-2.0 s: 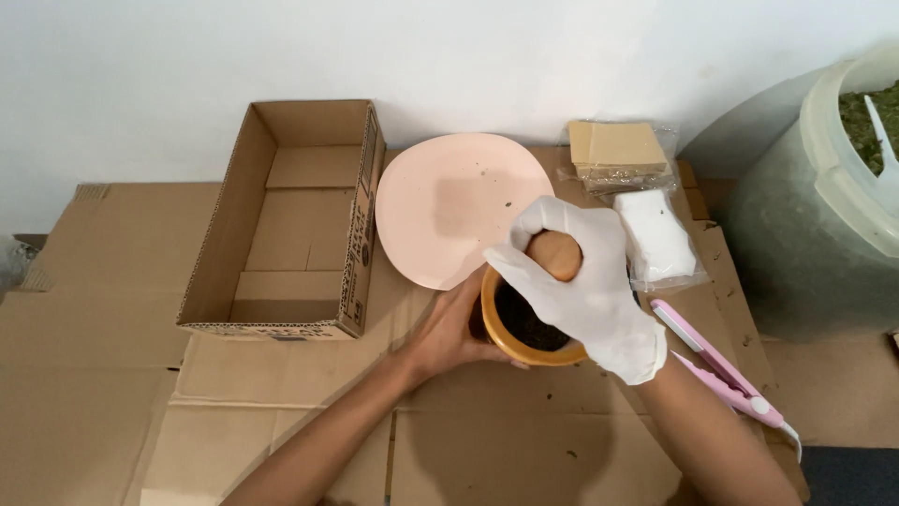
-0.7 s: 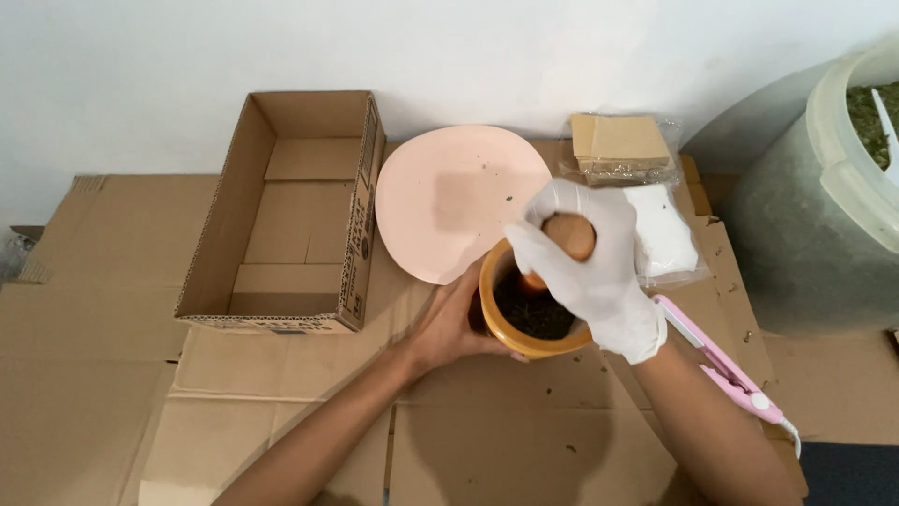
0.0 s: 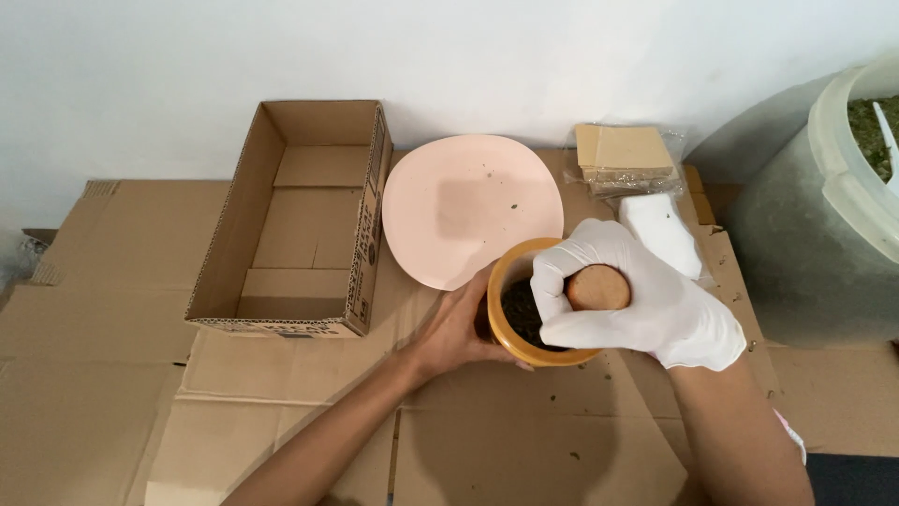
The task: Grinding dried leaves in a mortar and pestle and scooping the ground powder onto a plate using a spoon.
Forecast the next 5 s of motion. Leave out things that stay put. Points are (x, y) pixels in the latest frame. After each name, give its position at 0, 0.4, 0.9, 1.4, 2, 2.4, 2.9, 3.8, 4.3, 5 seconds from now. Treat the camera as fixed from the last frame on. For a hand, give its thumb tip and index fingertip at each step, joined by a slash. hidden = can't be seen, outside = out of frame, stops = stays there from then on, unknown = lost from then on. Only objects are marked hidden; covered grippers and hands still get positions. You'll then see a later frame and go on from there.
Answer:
wooden pestle: (590, 292) (557, 272) (553, 291) (530, 334) (575, 269) (579, 266) (555, 266) (528, 290) (587, 264) (546, 278)
wooden mortar: (545, 306) (545, 312) (553, 324) (564, 308) (548, 305) (552, 309) (545, 306) (548, 316) (554, 303) (545, 310)
left hand: (529, 368)/(512, 251) (529, 365)/(508, 247) (532, 372)/(522, 269) (530, 366)/(519, 270) (529, 364)/(514, 253) (529, 370)/(513, 258) (533, 364)/(514, 250) (522, 366)/(511, 265) (528, 363)/(516, 247) (523, 364)/(511, 254)
right hand: (536, 339)/(559, 333) (503, 268)/(519, 279) (505, 293)/(524, 293) (469, 358)/(506, 356) (575, 187)/(580, 204) (560, 209)/(561, 244) (537, 207)/(538, 214) (470, 313)/(486, 310) (567, 192)/(582, 223) (484, 262)/(506, 266)

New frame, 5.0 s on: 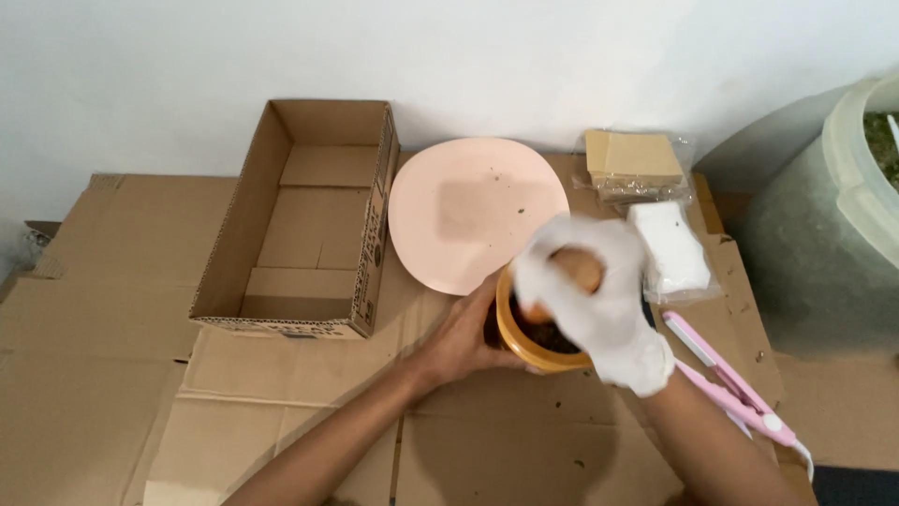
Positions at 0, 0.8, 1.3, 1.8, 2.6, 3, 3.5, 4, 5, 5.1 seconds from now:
wooden pestle: (560, 285) (559, 279) (530, 291) (561, 287) (586, 289) (611, 274) (556, 288) (588, 291) (549, 294) (552, 305)
wooden mortar: (555, 316) (555, 314) (573, 314) (565, 321) (569, 317) (568, 316) (571, 328) (566, 316) (571, 323) (570, 324)
left hand: (532, 370)/(521, 259) (534, 368)/(521, 267) (536, 365)/(535, 296) (540, 381)/(536, 269) (545, 379)/(531, 260) (547, 380)/(535, 262) (547, 378)/(534, 284) (548, 377)/(536, 270) stops
right hand: (498, 267)/(520, 272) (484, 287)/(510, 300) (474, 308)/(479, 301) (505, 258)/(526, 296) (529, 250)/(545, 261) (518, 263)/(543, 262) (505, 314)/(512, 274) (568, 346)/(576, 319) (544, 351)/(562, 318) (530, 369)/(547, 329)

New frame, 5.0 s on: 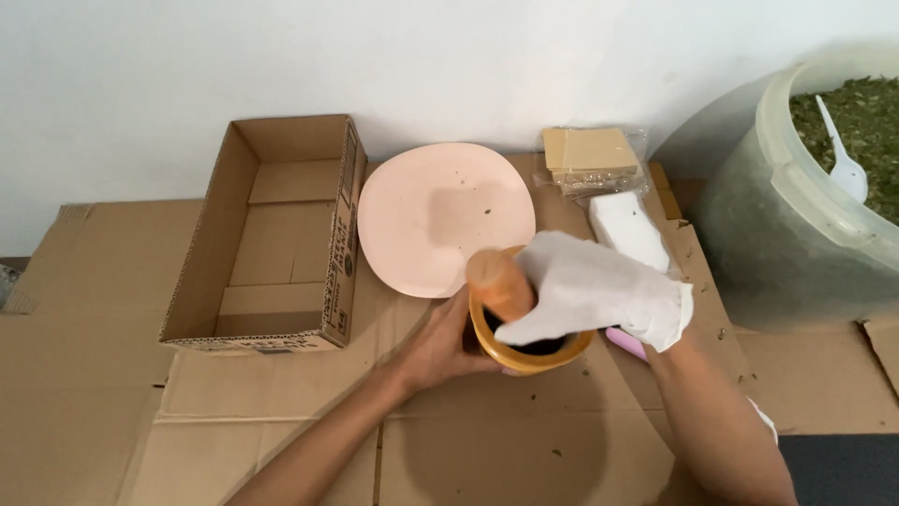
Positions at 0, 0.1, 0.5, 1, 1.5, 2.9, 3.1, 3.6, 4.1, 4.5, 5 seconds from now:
wooden pestle: (504, 288) (506, 299) (531, 285) (573, 238) (568, 279) (532, 285) (543, 265) (536, 267) (537, 284) (526, 280) (527, 278)
left hand: (512, 371)/(495, 267) (512, 374)/(494, 265) (512, 371)/(496, 261) (510, 373)/(495, 268) (513, 363)/(505, 260) (507, 362)/(490, 263) (505, 359)/(490, 262) (506, 358)/(490, 260) (518, 362)/(481, 269) (516, 355)/(489, 282) (515, 361)/(484, 287)
right hand: (500, 343)/(520, 311) (485, 361)/(505, 322) (496, 359)/(513, 327) (555, 284)/(541, 262) (543, 319)/(517, 287) (518, 332)/(507, 327) (517, 315)/(500, 291) (516, 313)/(509, 293) (503, 269)/(540, 277) (474, 260)/(502, 293) (479, 309)/(502, 298)

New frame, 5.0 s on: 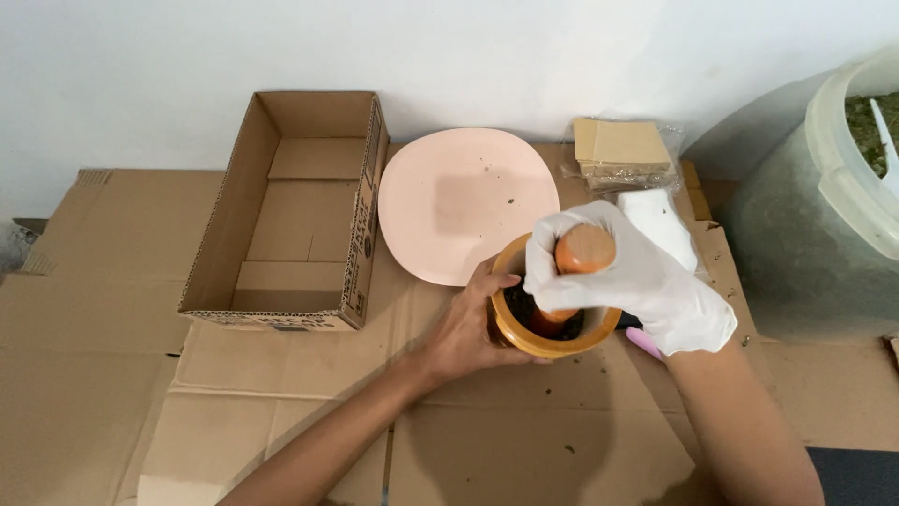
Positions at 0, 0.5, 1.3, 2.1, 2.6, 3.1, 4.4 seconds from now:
wooden pestle: (573, 275) (572, 247) (588, 298) (653, 297) (694, 286) (752, 322) (600, 245)
left hand: (539, 357)/(512, 280) (530, 350)/(502, 276) (531, 357)/(506, 277) (533, 364)/(511, 276) (531, 363)/(509, 274) (531, 360)/(505, 277) (526, 388)/(513, 268)
right hand: (522, 304)/(544, 294) (526, 240)/(551, 251) (529, 296)/(556, 298) (710, 249)/(716, 284) (880, 240)/(811, 268) (805, 363)/(864, 341) (573, 255)/(611, 185)

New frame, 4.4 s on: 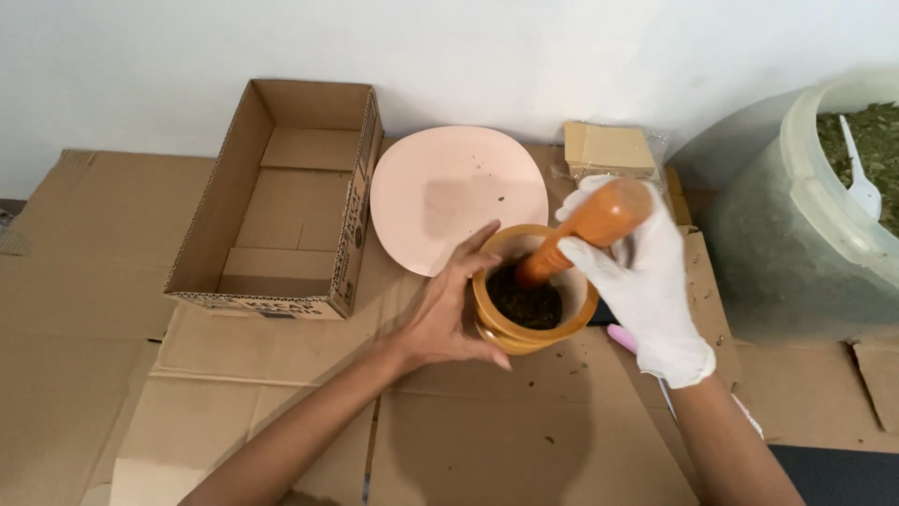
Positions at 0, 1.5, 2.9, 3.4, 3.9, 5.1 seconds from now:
wooden pestle: (583, 232) (456, 349) stops
white plastic spoon: (857, 169) (857, 169) (870, 166) outside outside (568, 264)
left hand: (508, 373)/(500, 257) (450, 365)/(463, 323) (636, 296)/(564, 316) (637, 272)/(571, 294) (593, 267)/(534, 289) (536, 356)/(509, 232)
right hand: (558, 245)/(595, 179) (520, 402)/(527, 366) (835, 191)/(847, 216) (892, 158)/outside outside (564, 262)/(570, 274)

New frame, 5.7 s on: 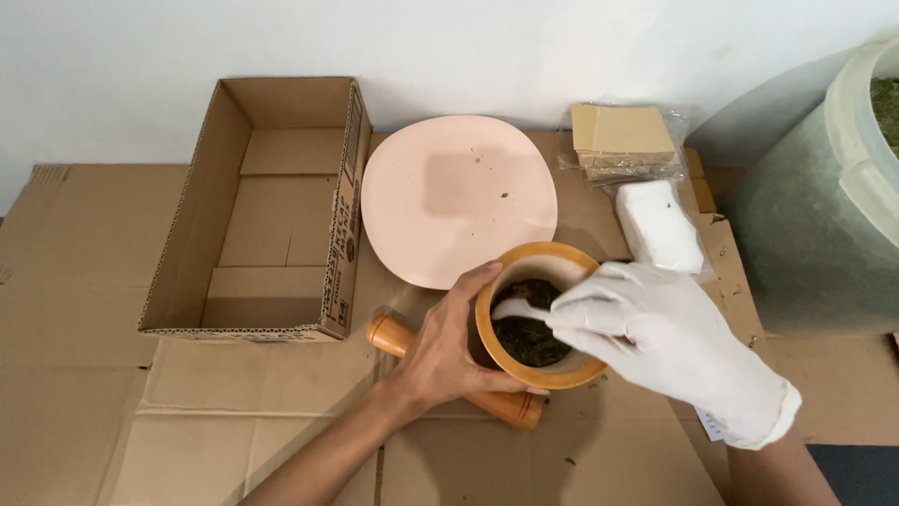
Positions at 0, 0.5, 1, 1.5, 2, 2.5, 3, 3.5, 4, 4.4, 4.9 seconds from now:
wooden mortar: (546, 315) (543, 319) (549, 325) (539, 310) (531, 308) (530, 309) (529, 308) (531, 306) (527, 308) (525, 308) (510, 308)
white plastic spoon: (548, 316) (584, 322) (578, 318) (564, 328) (562, 312) (552, 328) (557, 301) (586, 285) (595, 276) (588, 192) (514, 191)
left hand: (528, 387)/(496, 267) (532, 386)/(487, 274) (529, 393)/(497, 279) (529, 389)/(487, 265) (527, 388)/(483, 260) (525, 388)/(483, 264) (526, 388)/(481, 262) (526, 388)/(483, 262) (520, 391)/(474, 253) stops
right hand: (558, 331)/(553, 323) (592, 330)/(589, 319) (600, 320)/(594, 313) (575, 321)/(574, 327) (573, 310)/(575, 311) (564, 310)/(570, 337) (576, 286)/(557, 300) (622, 264)/(603, 286) (635, 255)/(622, 273) (627, 172)/(619, 191) (532, 183)/(525, 183)

